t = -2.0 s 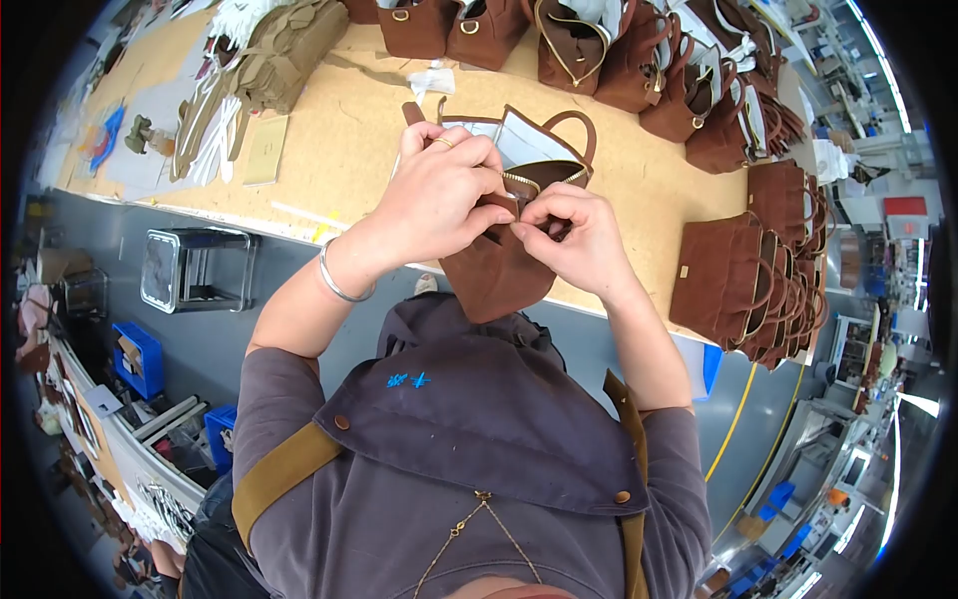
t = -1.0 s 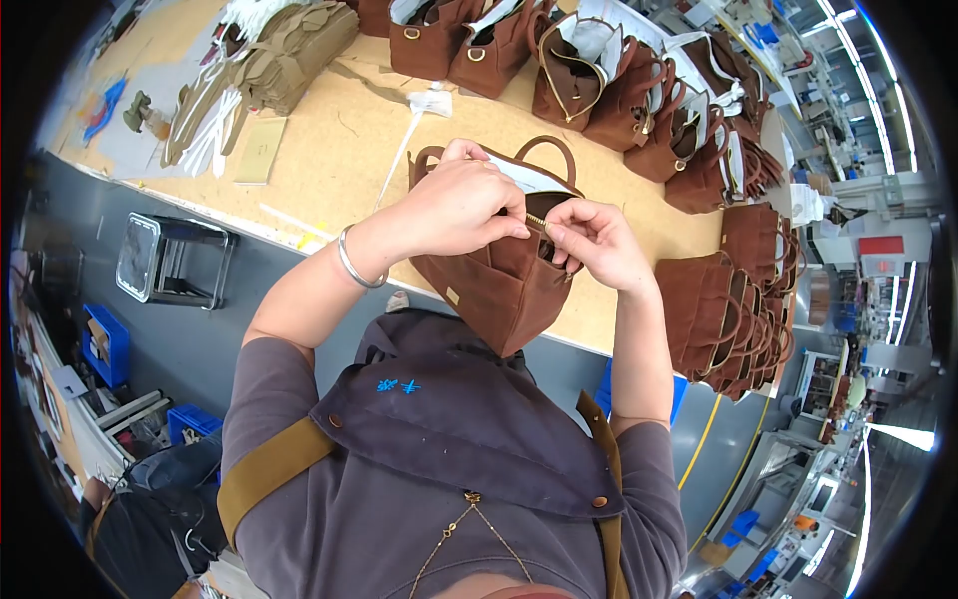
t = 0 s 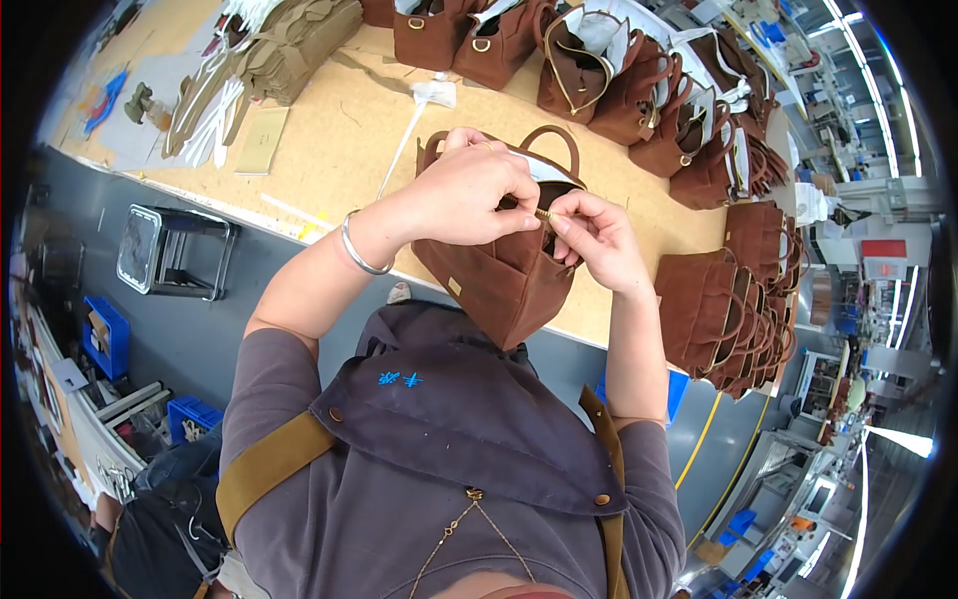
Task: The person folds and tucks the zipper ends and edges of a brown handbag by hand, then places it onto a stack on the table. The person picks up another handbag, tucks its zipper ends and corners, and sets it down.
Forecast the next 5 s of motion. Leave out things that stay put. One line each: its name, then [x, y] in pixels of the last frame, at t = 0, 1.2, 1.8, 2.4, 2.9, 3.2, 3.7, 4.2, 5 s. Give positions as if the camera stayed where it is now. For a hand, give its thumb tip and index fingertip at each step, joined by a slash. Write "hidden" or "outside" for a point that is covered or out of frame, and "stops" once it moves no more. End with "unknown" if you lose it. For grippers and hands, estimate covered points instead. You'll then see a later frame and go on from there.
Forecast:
brown handbag: [503, 252] [509, 255] [509, 250] [491, 248] [486, 254] [487, 253] [481, 255] [484, 252] [495, 256]
left hand: [530, 226]/[511, 219] [518, 218]/[518, 213] [511, 210]/[510, 203] [477, 221]/[497, 199] [484, 238]/[491, 223] [483, 243]/[483, 229] [480, 248]/[489, 237] [478, 244]/[483, 238] [494, 231]/[486, 207]
right hand: [551, 220]/[549, 219] [536, 232]/[549, 216] [517, 240]/[529, 233] [511, 262]/[524, 234] [529, 246]/[522, 240] [528, 244]/[522, 238] [536, 263]/[522, 249] [531, 259]/[525, 246] [545, 254]/[543, 250]

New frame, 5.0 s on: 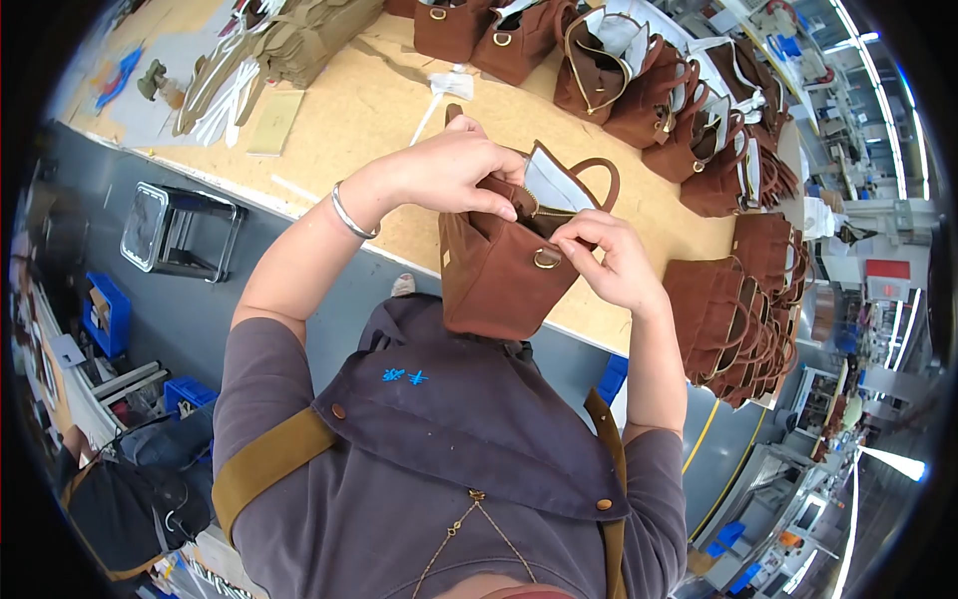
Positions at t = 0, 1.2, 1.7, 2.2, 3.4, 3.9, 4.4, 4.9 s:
brown handbag: [509, 247] [540, 228] [552, 226] [538, 253] [521, 252] [519, 252] stops
left hand: [509, 222]/[502, 198] [494, 298]/[495, 299] [517, 302]/[520, 293] [545, 265]/[540, 258] [542, 255]/[529, 259] [541, 259]/[530, 259] [542, 258]/[531, 259] [543, 237]/[550, 198]
right hand: [559, 249]/[557, 245] [553, 225]/[558, 208] [516, 252]/[520, 246] [559, 239]/[563, 246] [567, 246]/[555, 243] [564, 248]/[556, 247] [565, 246]/[555, 248] [558, 259]/[555, 251]

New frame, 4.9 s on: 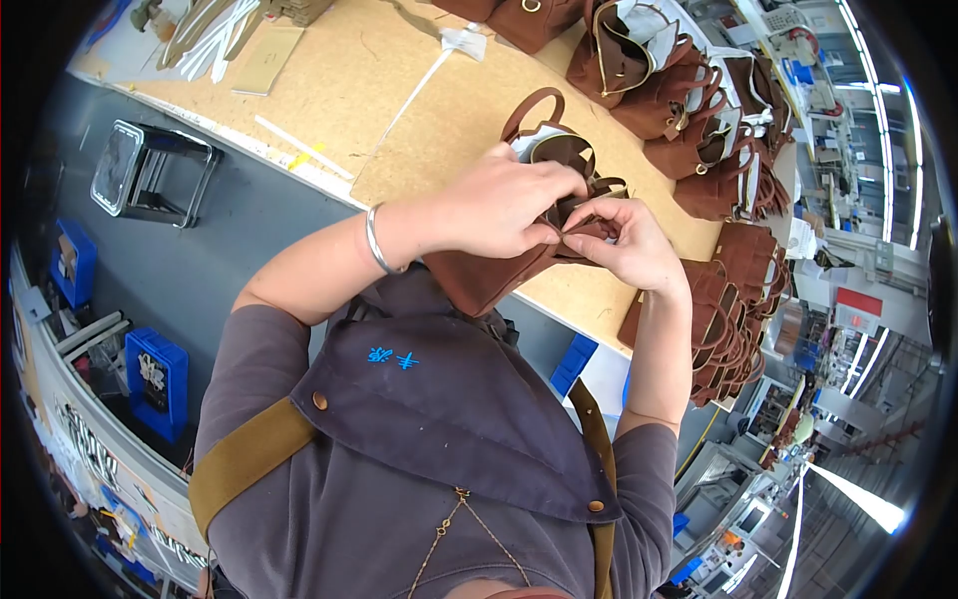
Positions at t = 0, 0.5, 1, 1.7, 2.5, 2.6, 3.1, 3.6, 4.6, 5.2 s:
brown handbag: [521, 228] [516, 224] [517, 225] [523, 217] [523, 214] [523, 214] [519, 212] [523, 192] [531, 167] [522, 165]
left hand: [556, 218]/[571, 178] [541, 239]/[542, 218] [539, 223]/[538, 219] [566, 218]/[551, 213] [558, 214]/[544, 210] [559, 218]/[545, 212] [555, 217]/[542, 212] [454, 169]/[467, 174] [508, 187]/[525, 184] [484, 223]/[488, 218]
right hand: [567, 243]/[564, 234] [563, 239]/[558, 230] [570, 212]/[565, 206] [582, 207]/[574, 207] [577, 215]/[577, 210] [577, 215]/[579, 211] [573, 209]/[575, 204] [573, 246]/[583, 236] [514, 227]/[539, 194] [515, 219]/[518, 215]

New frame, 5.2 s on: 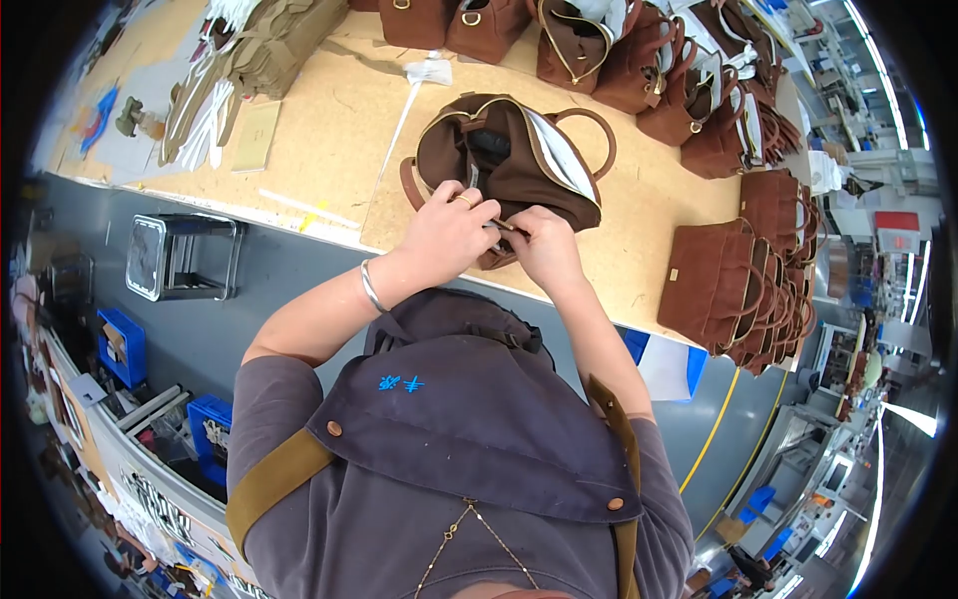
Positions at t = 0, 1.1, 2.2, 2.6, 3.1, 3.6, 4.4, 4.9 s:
brown handbag: [501, 177] [508, 229] stops
left hand: [478, 242]/[481, 236] [501, 219]/[490, 205] [499, 219]/[487, 202] [498, 216]/[490, 198] [505, 206]/[496, 192] [516, 198]/[501, 192] [525, 208]/[507, 198] [527, 201]/[503, 193]
right hand: [510, 230]/[512, 225] [542, 223]/[534, 220] [537, 226]/[527, 226] [525, 231]/[523, 229] [532, 210]/[529, 202] [539, 208]/[530, 206] stops

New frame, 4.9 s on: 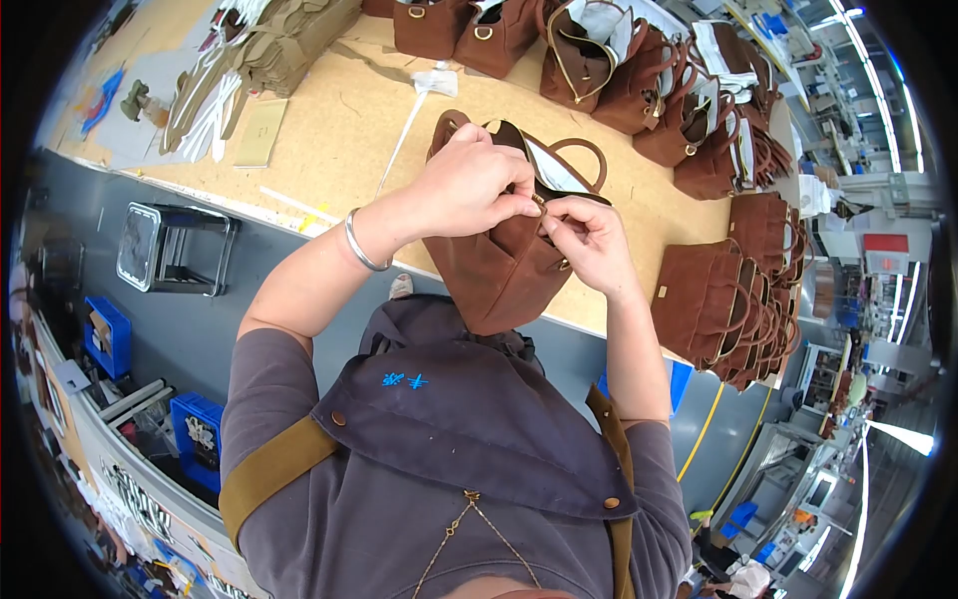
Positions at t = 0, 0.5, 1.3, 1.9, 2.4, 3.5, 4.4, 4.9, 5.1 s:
left hand: [532, 214]/[510, 205] [535, 206]/[527, 199] [521, 211]/[519, 210] [517, 203]/[520, 207] [493, 218]/[511, 203] [489, 221]/[480, 210] [492, 228]/[491, 221] stops
right hand: [545, 223]/[539, 220] [541, 222]/[538, 218] [523, 230]/[532, 230] [544, 249]/[564, 223] [541, 263]/[546, 242] [554, 254]/[542, 234] [541, 247]/[530, 236] [530, 233]/[527, 228] [530, 232]/[529, 230]

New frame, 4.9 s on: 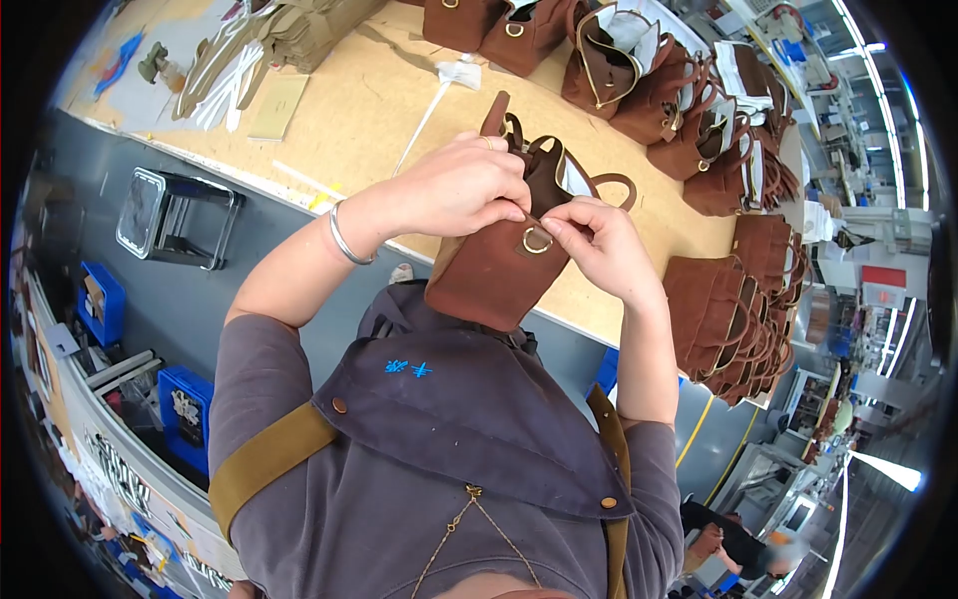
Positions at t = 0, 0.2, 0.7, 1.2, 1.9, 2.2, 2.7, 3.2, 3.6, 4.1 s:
brown handbag: [509, 237] [512, 236] [512, 242] [515, 243] [550, 196] [548, 194] [553, 197] [546, 212] [658, 282] [697, 297]
left hand: [516, 220]/[516, 212] [511, 217]/[511, 208] [525, 246]/[518, 235] [510, 248]/[509, 233] [505, 263]/[500, 254] [503, 262]/[501, 251] [502, 263]/[498, 254] [478, 195]/[473, 150] [564, 297]/[586, 263] [558, 331]/[562, 315]
right hand: [551, 228]/[547, 223] [550, 227]/[549, 226] [549, 232]/[548, 235] [535, 252]/[545, 252] [517, 270]/[524, 269] [522, 267]/[525, 264] [512, 266]/[517, 268] [618, 231]/[645, 235] [684, 278]/[691, 269] [732, 292]/[747, 291]

